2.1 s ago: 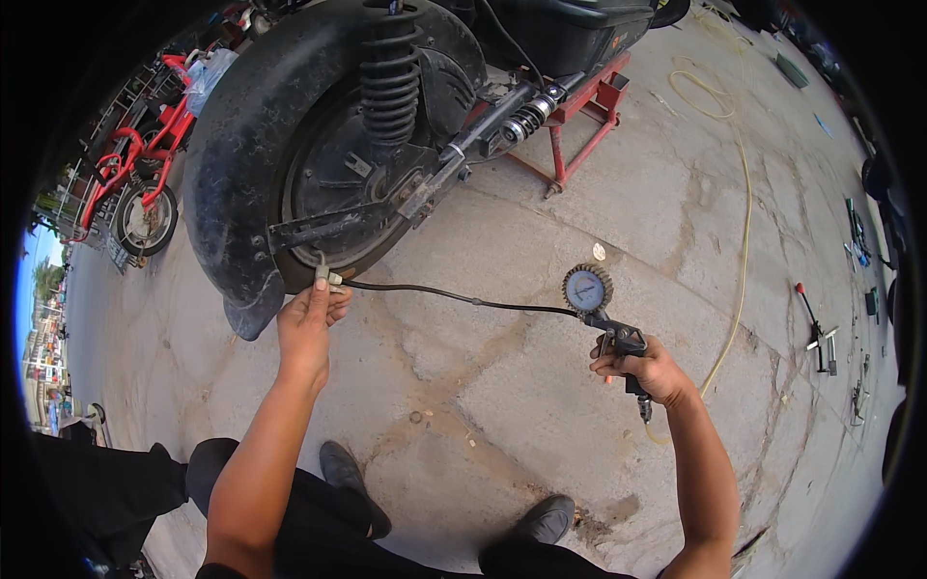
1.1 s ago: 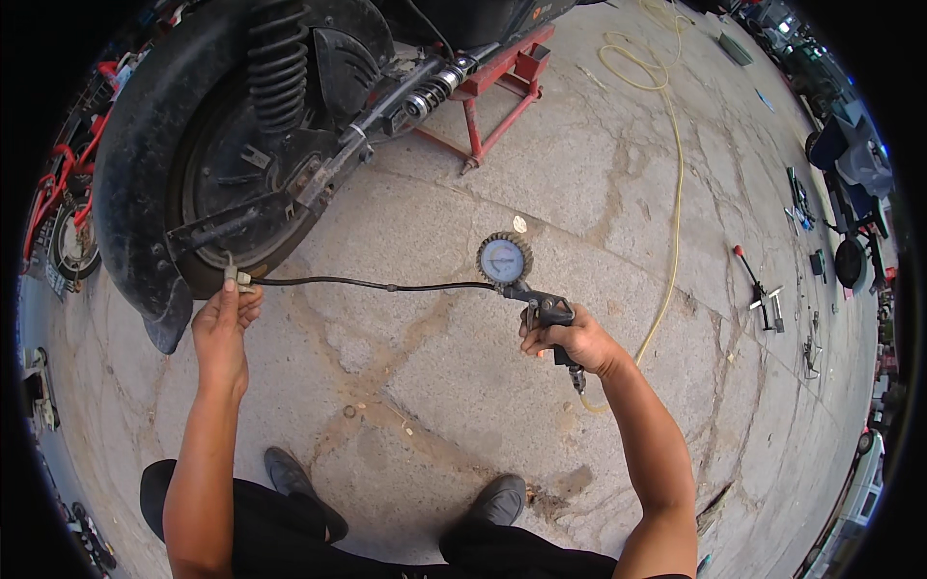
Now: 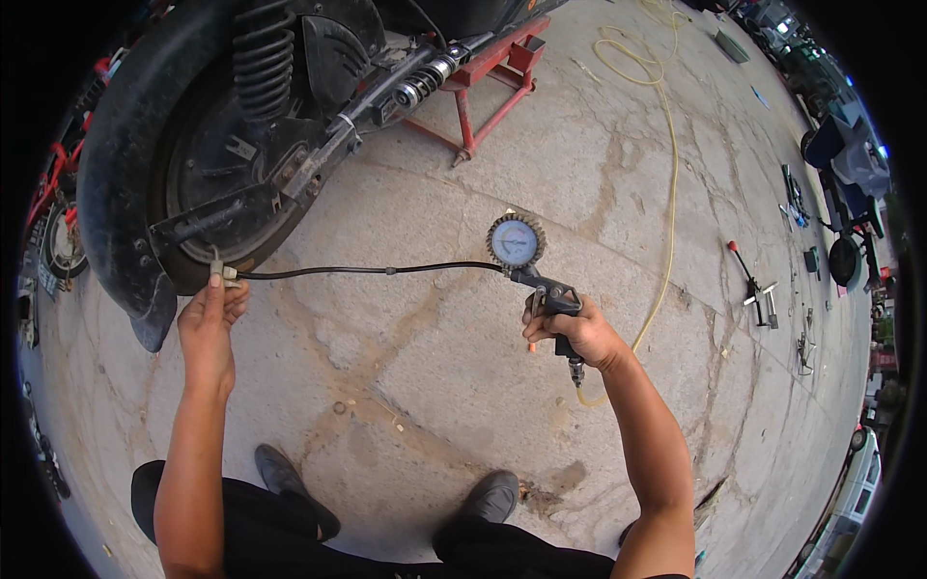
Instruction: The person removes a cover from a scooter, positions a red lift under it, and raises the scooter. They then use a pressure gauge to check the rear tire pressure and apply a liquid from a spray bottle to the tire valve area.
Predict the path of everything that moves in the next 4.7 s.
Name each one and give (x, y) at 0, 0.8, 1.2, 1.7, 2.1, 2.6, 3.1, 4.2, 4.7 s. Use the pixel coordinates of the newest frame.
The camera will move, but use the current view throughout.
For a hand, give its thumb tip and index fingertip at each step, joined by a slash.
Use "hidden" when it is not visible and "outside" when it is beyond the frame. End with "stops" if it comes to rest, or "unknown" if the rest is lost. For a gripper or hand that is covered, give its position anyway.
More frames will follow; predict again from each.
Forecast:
tire inflator with pressure gauge: (526, 272) (538, 265) (546, 262) (552, 256) stops
right hand: (549, 324)/(532, 314) (558, 318)/(537, 299) (562, 316)/(543, 298) (567, 308)/(548, 285) (570, 309)/(549, 283) stops

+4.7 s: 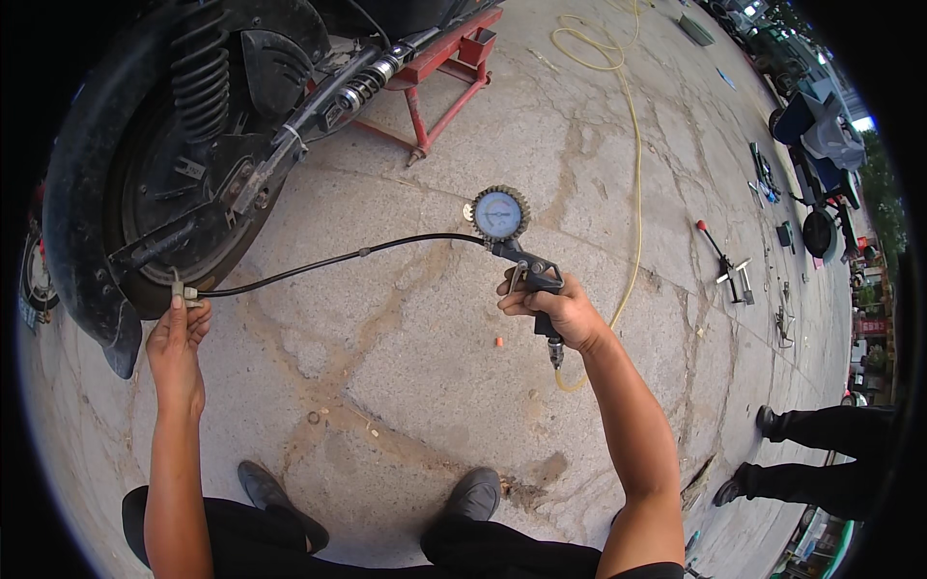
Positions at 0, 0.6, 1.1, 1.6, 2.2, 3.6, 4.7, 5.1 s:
tire inflator with pressure gauge: (508, 249) (508, 249) (500, 252) (493, 256) (488, 261) (506, 431) stops
left hand: (177, 297)/(196, 299) (183, 295)/(202, 297) (182, 296)/(203, 297) (183, 297)/(203, 296) (190, 295)/(207, 297) (128, 290)/(134, 263) (112, 286)/(126, 244) (123, 286)/(137, 245)
right hand: (536, 304)/(511, 279) (539, 303)/(514, 284) (533, 304)/(511, 287) (530, 304)/(509, 288) (524, 309)/(502, 296) (549, 415)/(551, 411) (509, 346)/(510, 339) (377, 329)/(385, 325)

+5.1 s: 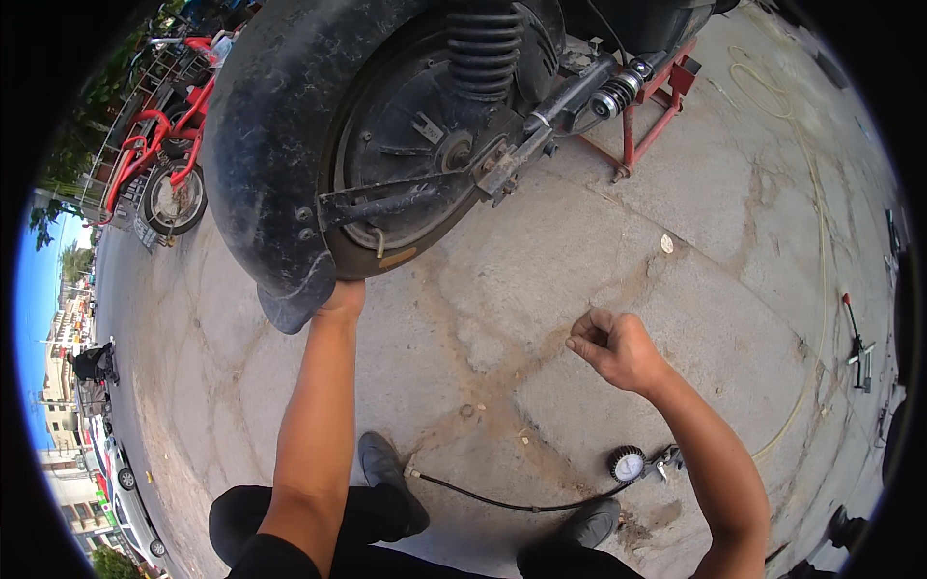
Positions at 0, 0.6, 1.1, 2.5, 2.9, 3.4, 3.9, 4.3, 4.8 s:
left hand: (294, 234)/(316, 197) (355, 358)/(345, 340) (349, 367)/(339, 344) (363, 372)/(354, 349) (343, 303)/(349, 289) unknown
right hand: (575, 344)/(582, 342) (390, 266)/(393, 260) (379, 263)/(385, 264) (363, 260)/(373, 268) (360, 248)/(368, 253) unknown

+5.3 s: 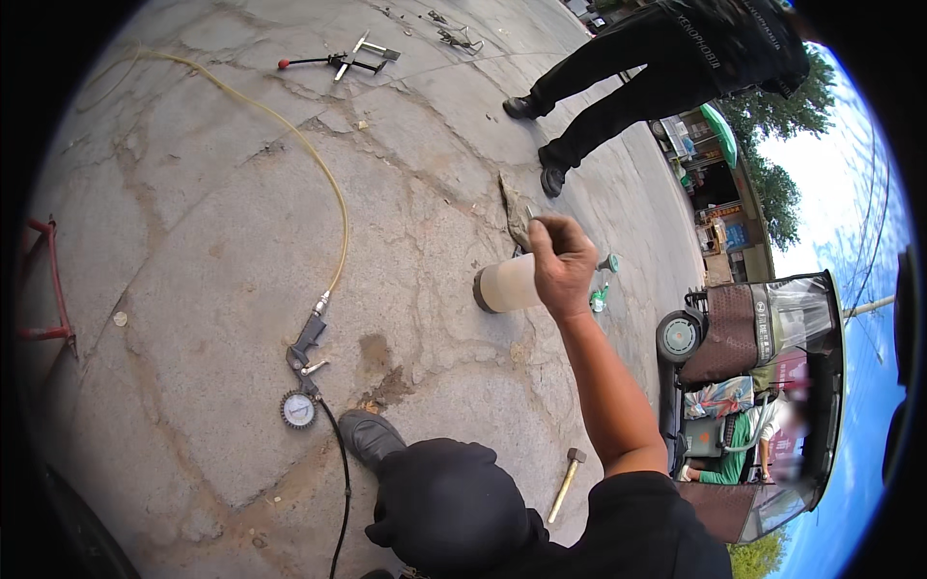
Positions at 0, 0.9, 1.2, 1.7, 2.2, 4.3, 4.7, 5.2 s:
pump spray bottle with grey and teal top: (514, 284) (385, 292) (201, 475) (202, 564) outside outside stops
right hand: (534, 224)/(531, 228) (419, 372)/(417, 345) outside/(232, 551) outside outside outside stops

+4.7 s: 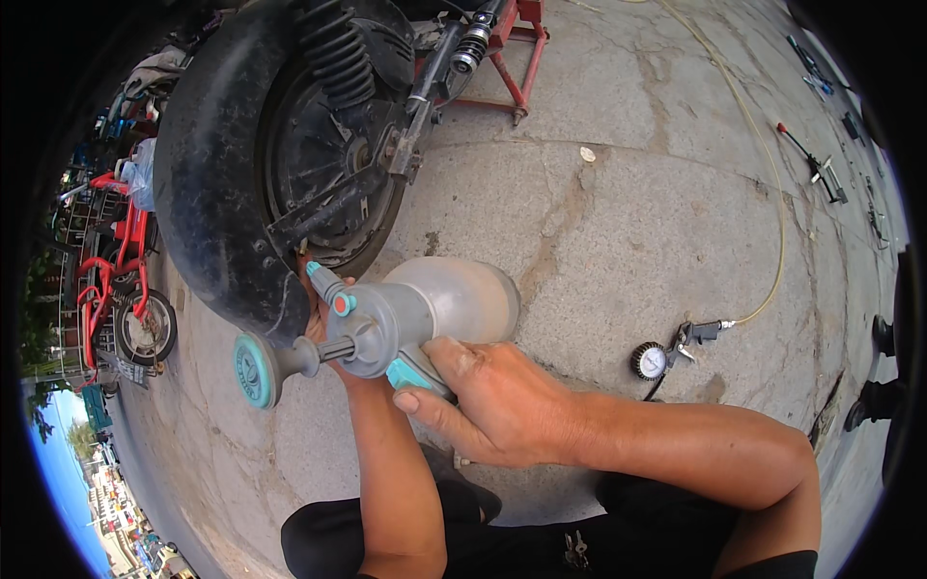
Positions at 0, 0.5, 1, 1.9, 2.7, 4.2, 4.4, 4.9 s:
pump spray bottle with grey and teal top: (413, 313) (415, 313) (463, 310) (460, 297) (457, 299) (454, 297) (456, 295) (455, 303)
left hand: (322, 307)/(331, 279) (320, 296)/(325, 267) (293, 251)/(321, 238) (344, 266)/(352, 247) (344, 264)/(355, 247) (339, 254)/(358, 244) stops
right hand: (404, 400)/(448, 381) (410, 402)/(451, 380) (458, 394)/(496, 376) (448, 363)/(490, 360) (443, 359)/(491, 362) (443, 359)/(491, 354) (448, 349)/(489, 350) (444, 376)/(497, 360)

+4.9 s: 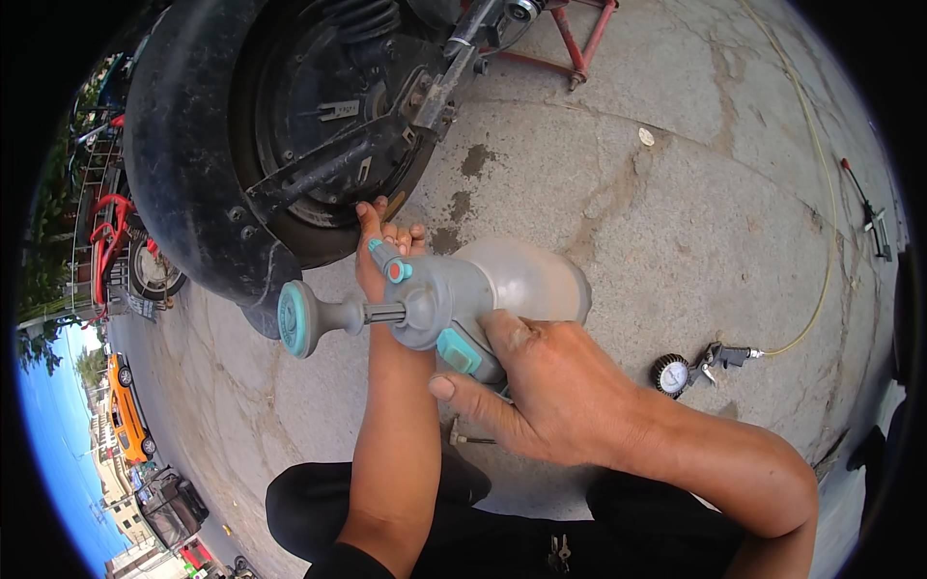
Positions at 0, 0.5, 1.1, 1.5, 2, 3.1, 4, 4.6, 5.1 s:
small orange valve cap: hidden hidden hidden hidden hidden hidden (446, 261) (368, 296) (384, 242)
pump spray bottle with grey and teal top: (475, 294) (493, 304) (479, 297) (477, 290) (474, 289) (644, 216) (677, 222) stops
left hand: (354, 205)/(379, 198) (373, 219)/(393, 203) (354, 209)/(379, 197) (358, 209)/(377, 205) (359, 208)/(377, 205) (355, 213)/(370, 204) (402, 253)/(437, 230) (367, 332)/(381, 296) (366, 332)/(344, 303)
right hand: (447, 383)/(513, 364) (470, 399)/(530, 374) (463, 372)/(513, 363) (460, 364)/(510, 358) (455, 369)/(512, 358) (655, 263)/(669, 264) (567, 374)/(576, 337) (400, 269)/(404, 261) (384, 249)/(389, 240)

